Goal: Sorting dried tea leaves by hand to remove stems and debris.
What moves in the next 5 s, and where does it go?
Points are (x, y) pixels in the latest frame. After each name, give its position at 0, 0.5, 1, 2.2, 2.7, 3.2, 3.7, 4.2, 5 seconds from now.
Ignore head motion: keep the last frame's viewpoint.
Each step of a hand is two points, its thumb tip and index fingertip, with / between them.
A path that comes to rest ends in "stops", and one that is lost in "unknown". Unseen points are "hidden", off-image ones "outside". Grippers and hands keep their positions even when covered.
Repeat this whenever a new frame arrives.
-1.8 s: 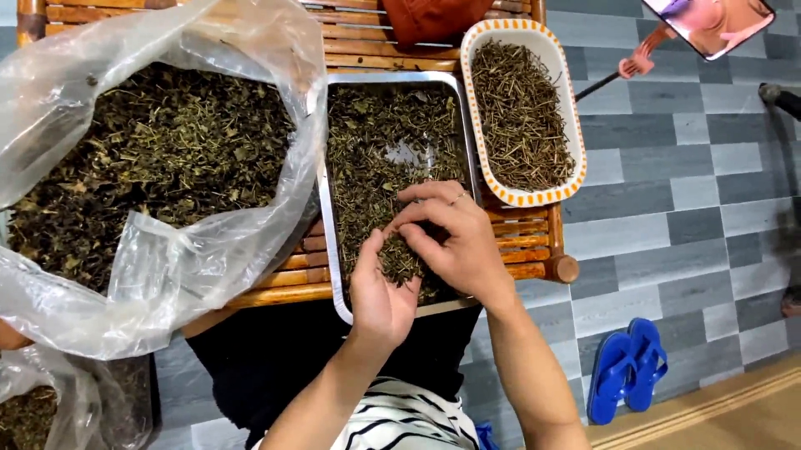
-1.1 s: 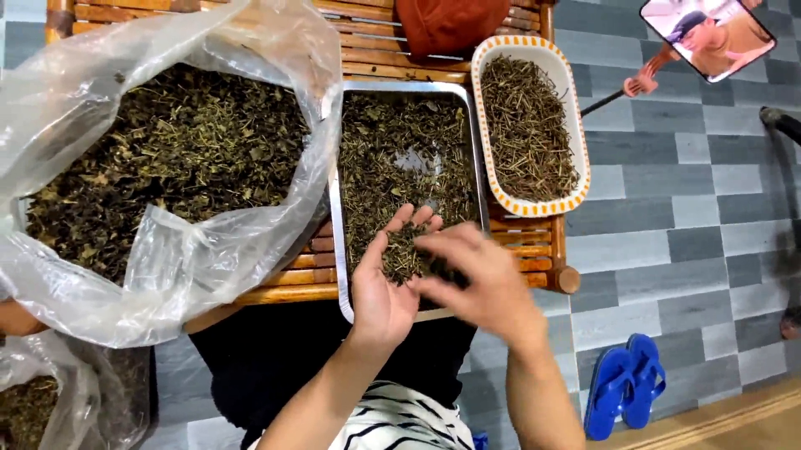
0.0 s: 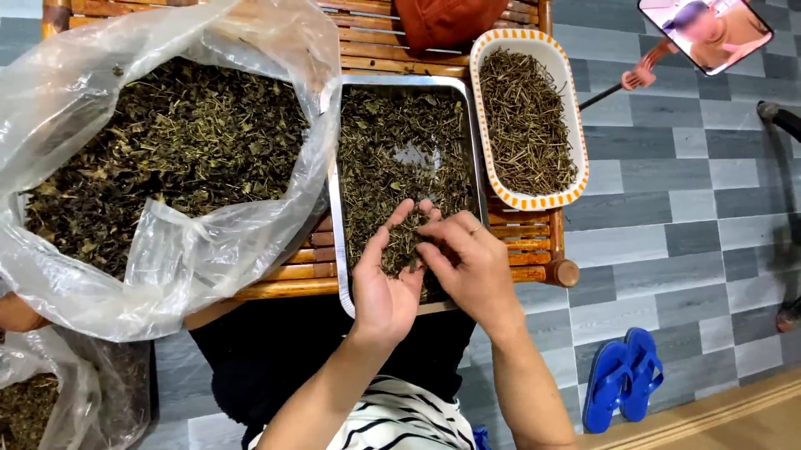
handful of dried tea leaves: hidden hidden hidden hidden (419, 239) (414, 251) (404, 251) stops
left hand: (384, 233)/(406, 208) (381, 228)/(405, 202) (383, 229)/(409, 205) (344, 217)/(362, 156) (373, 212)/(405, 187) (387, 221)/(411, 202) (387, 225)/(412, 207) (384, 226)/(409, 215) (387, 222)/(417, 212)
right hand: (422, 238)/(420, 231) (435, 237)/(436, 232) (534, 182)/(544, 161) (385, 250)/(394, 215) (394, 237)/(396, 217) (472, 241)/(443, 214) (404, 272)/(407, 228) (415, 251)/(411, 220) (444, 234)/(433, 219)

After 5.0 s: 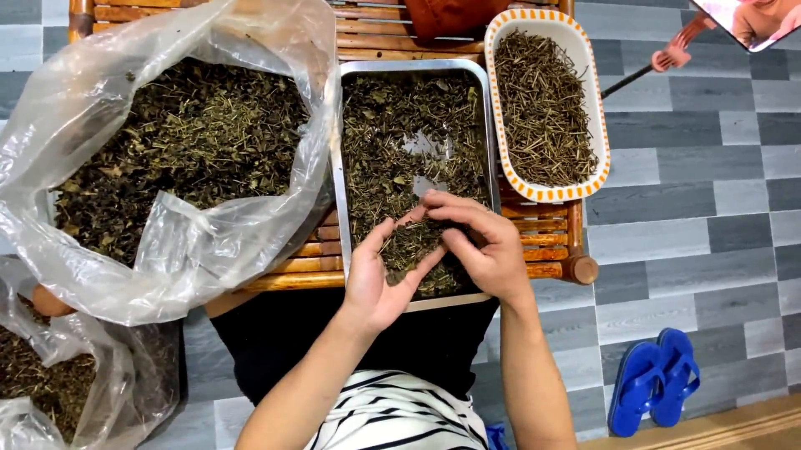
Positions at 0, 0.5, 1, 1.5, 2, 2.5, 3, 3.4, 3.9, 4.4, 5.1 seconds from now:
right hand: (444, 228)/(432, 213) (492, 211)/(480, 208) (441, 246)/(436, 237) (438, 241)/(442, 242) (427, 238)/(429, 238) (426, 242)/(427, 237) (433, 244)/(437, 247) (421, 246)/(422, 248) (433, 241)/(430, 245) (435, 239)/(433, 247) (400, 281)/(400, 240)

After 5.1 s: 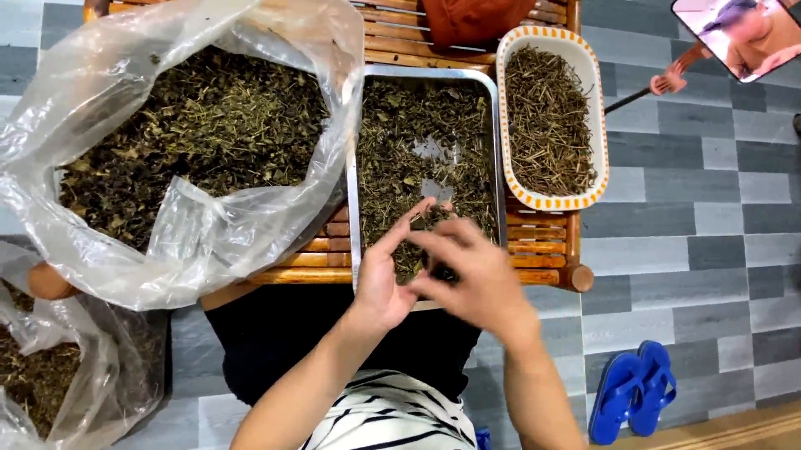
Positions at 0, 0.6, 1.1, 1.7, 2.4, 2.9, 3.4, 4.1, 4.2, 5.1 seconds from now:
rectangular metal tray: (428, 186) (428, 186) (428, 186) (428, 186) (428, 186) (428, 186) (428, 186) (420, 204) stops
handful of dried tea leaves: (414, 247) (419, 234) (417, 235) (417, 236) (417, 236) (433, 231) hidden hidden hidden hidden
left hand: (401, 220)/(427, 201) (398, 217)/(426, 198) (397, 219)/(427, 198) (394, 217)/(425, 198) (396, 218)/(429, 202) (415, 215)/(449, 196) (473, 282)/(475, 197) (434, 224)/(442, 195) (434, 187)/(436, 149) (502, 212)/(489, 158)
right hand: (408, 280)/(411, 240) (468, 208)/(459, 199) (436, 242)/(433, 235) (446, 235)/(445, 235) (451, 234)/(448, 236) (521, 190)/(533, 165) (511, 223)/(487, 207) (491, 259)/(483, 244) (485, 263)/(479, 246) (429, 331)/(450, 284)

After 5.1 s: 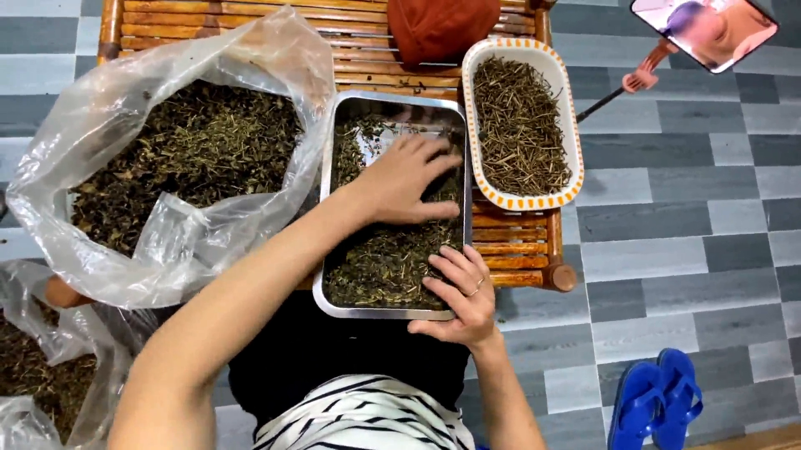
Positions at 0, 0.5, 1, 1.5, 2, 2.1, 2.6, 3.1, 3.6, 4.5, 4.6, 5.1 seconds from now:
handful of dried tea leaves: hidden hidden (409, 225) (397, 223) (392, 240) (392, 239) (388, 245) (390, 241) (391, 240) (395, 245) stops
left hand: (467, 212)/(458, 162) (425, 300)/(439, 207) (424, 237)/(430, 217) (395, 194)/(414, 184) (363, 210)/(402, 193) (363, 210)/(399, 190) (367, 224)/(392, 204) (367, 223)/(393, 200) (365, 223)/(392, 198) (379, 225)/(395, 206) (394, 233)/(400, 213) (383, 225)/(397, 205)
right hand: (402, 330)/(423, 284) (416, 313)/(440, 278) (418, 313)/(441, 286) (419, 315)/(443, 287) (430, 339)/(445, 285) (435, 309)/(449, 269) (395, 240)/(390, 228) (393, 264)/(393, 254) (401, 258)/(399, 249) (421, 246)/(421, 255) (417, 248)/(425, 255) (425, 247)/(430, 254)

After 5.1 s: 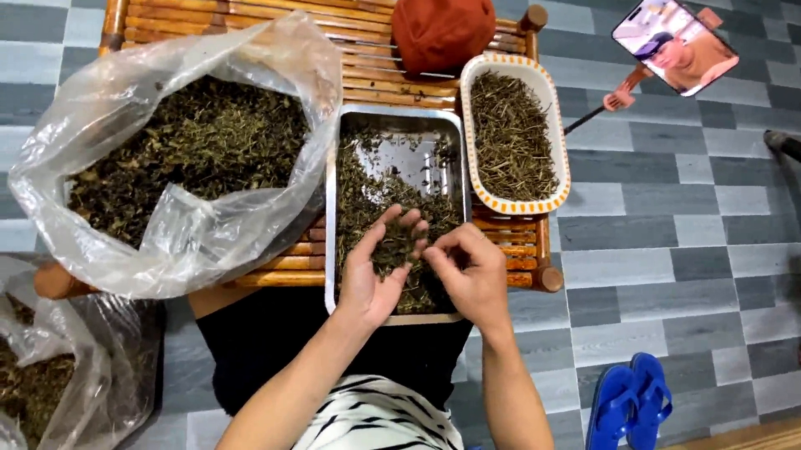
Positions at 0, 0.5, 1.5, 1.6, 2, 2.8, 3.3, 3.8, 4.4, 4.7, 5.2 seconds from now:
left hand: (385, 226)/(399, 207) (373, 223)/(400, 204) (384, 221)/(400, 208) (380, 225)/(399, 206) (370, 225)/(397, 207) (364, 224)/(397, 207) (369, 225)/(399, 207) (373, 225)/(396, 209) (384, 234)/(395, 222) stops
right hand: (427, 247)/(432, 253) (429, 248)/(431, 251) (589, 136)/(584, 137) (565, 152)/(584, 133) (384, 258)/(387, 229) (421, 247)/(405, 233) (403, 233)/(398, 224) (384, 230)/(384, 234) (401, 224)/(395, 226) (398, 222)/(394, 226) (426, 217)/(421, 220)

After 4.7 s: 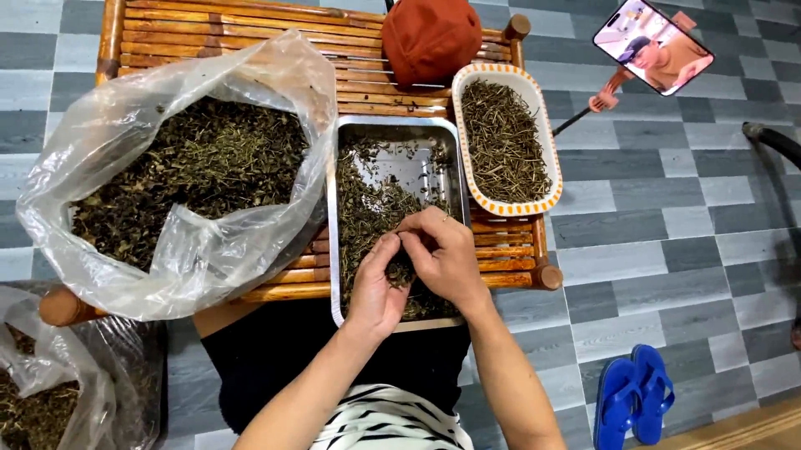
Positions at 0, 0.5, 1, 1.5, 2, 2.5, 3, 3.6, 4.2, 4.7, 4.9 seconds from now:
handful of dried tea leaves: (399, 266) (403, 259) (399, 258) (346, 190) hidden hidden hidden hidden hidden hidden hidden
handful of dried tea leaves: hidden hidden hidden hidden hidden hidden hidden (408, 223) (421, 239) (419, 227) (411, 234)
left hand: (395, 240)/(398, 235) (392, 241)/(400, 234) (383, 239)/(404, 221) (329, 172)/(345, 154) (260, 148)/(269, 128) (428, 288)/(433, 220) (432, 256)/(438, 233) (397, 203)/(412, 201) (396, 223)/(428, 199) (366, 206)/(394, 175) (365, 209)/(395, 192)
right hand: (403, 228)/(399, 232) (429, 221)/(425, 225) (507, 199)/(508, 179) (481, 227)/(478, 215) (446, 247)/(438, 235) (453, 254)/(452, 230) (475, 253)/(469, 244) (470, 220)/(449, 204) (464, 230)/(433, 207) (472, 220)/(435, 191) (485, 216)/(432, 188)

